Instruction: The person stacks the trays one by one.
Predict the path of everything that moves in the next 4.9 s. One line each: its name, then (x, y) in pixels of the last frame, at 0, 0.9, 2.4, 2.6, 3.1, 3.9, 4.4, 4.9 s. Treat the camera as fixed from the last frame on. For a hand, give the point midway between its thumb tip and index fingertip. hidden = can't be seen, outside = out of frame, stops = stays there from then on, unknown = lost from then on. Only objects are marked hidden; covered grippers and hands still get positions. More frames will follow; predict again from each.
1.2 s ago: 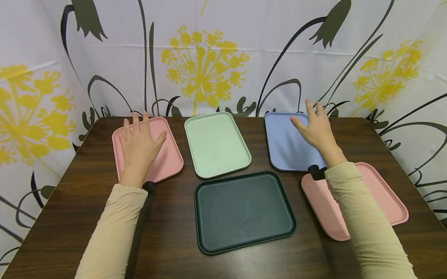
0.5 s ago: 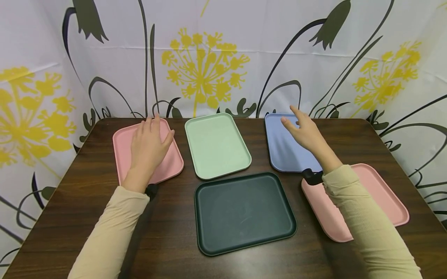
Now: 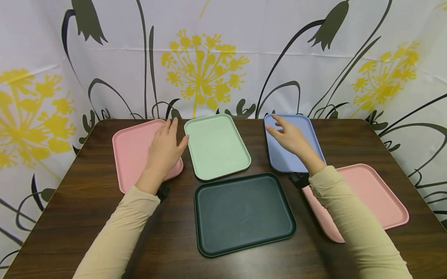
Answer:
left hand: (174, 127) (185, 137) (184, 149) (184, 149) (185, 149) (188, 147) stops
right hand: (260, 120) (242, 138) (238, 150) stops

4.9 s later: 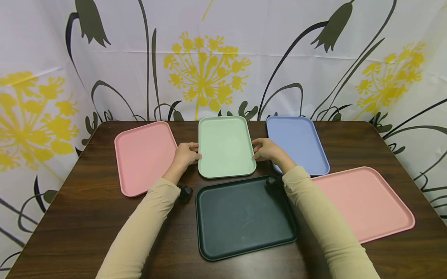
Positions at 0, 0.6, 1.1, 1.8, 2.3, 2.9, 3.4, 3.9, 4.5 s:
right hand: (243, 150) (244, 150) (244, 150) (244, 150) (248, 147) (264, 137) (285, 134) (301, 136) (310, 140)

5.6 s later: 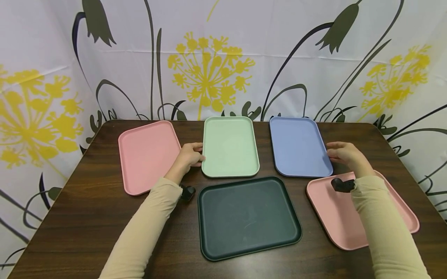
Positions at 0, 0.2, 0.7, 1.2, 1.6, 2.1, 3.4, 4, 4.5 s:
light blue tray: (300, 146) (300, 146) (300, 146) (300, 146) (300, 146) (300, 145) (294, 140) (296, 138) (290, 132)
right hand: (316, 149) (315, 151) (315, 153) (315, 153) (311, 154) (316, 149) (311, 136) (313, 137) (309, 134)

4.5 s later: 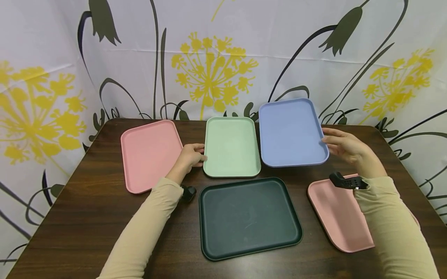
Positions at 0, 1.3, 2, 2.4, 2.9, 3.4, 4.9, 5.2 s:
light blue tray: (293, 133) (264, 136) (249, 139) (246, 138) (241, 137) (240, 136) (234, 141) (234, 141)
left hand: (198, 150) (203, 137) (208, 139) (210, 141) (206, 141) (204, 140) (200, 144) (199, 144)
right hand: (311, 136) (283, 140) (268, 144) (264, 144) (259, 143) (258, 142) (252, 148) (251, 148)

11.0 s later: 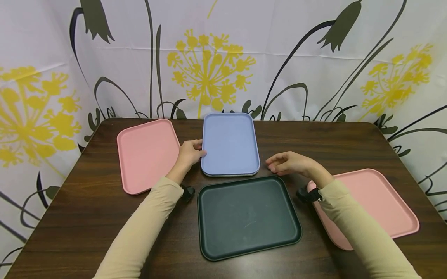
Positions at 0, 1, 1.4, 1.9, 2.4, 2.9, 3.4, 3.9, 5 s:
dark green tray: (248, 216) (248, 216) (249, 216) (249, 215) (249, 215) (247, 210) (244, 199) (239, 177) (243, 147)
left hand: (196, 146) (196, 146) (196, 146) (196, 146) (196, 146) (196, 145) (191, 143) (188, 140) (189, 137)
right hand: (260, 166) (264, 175) (264, 176) (265, 175) (264, 174) (266, 172) (267, 168) (270, 157) (276, 145)

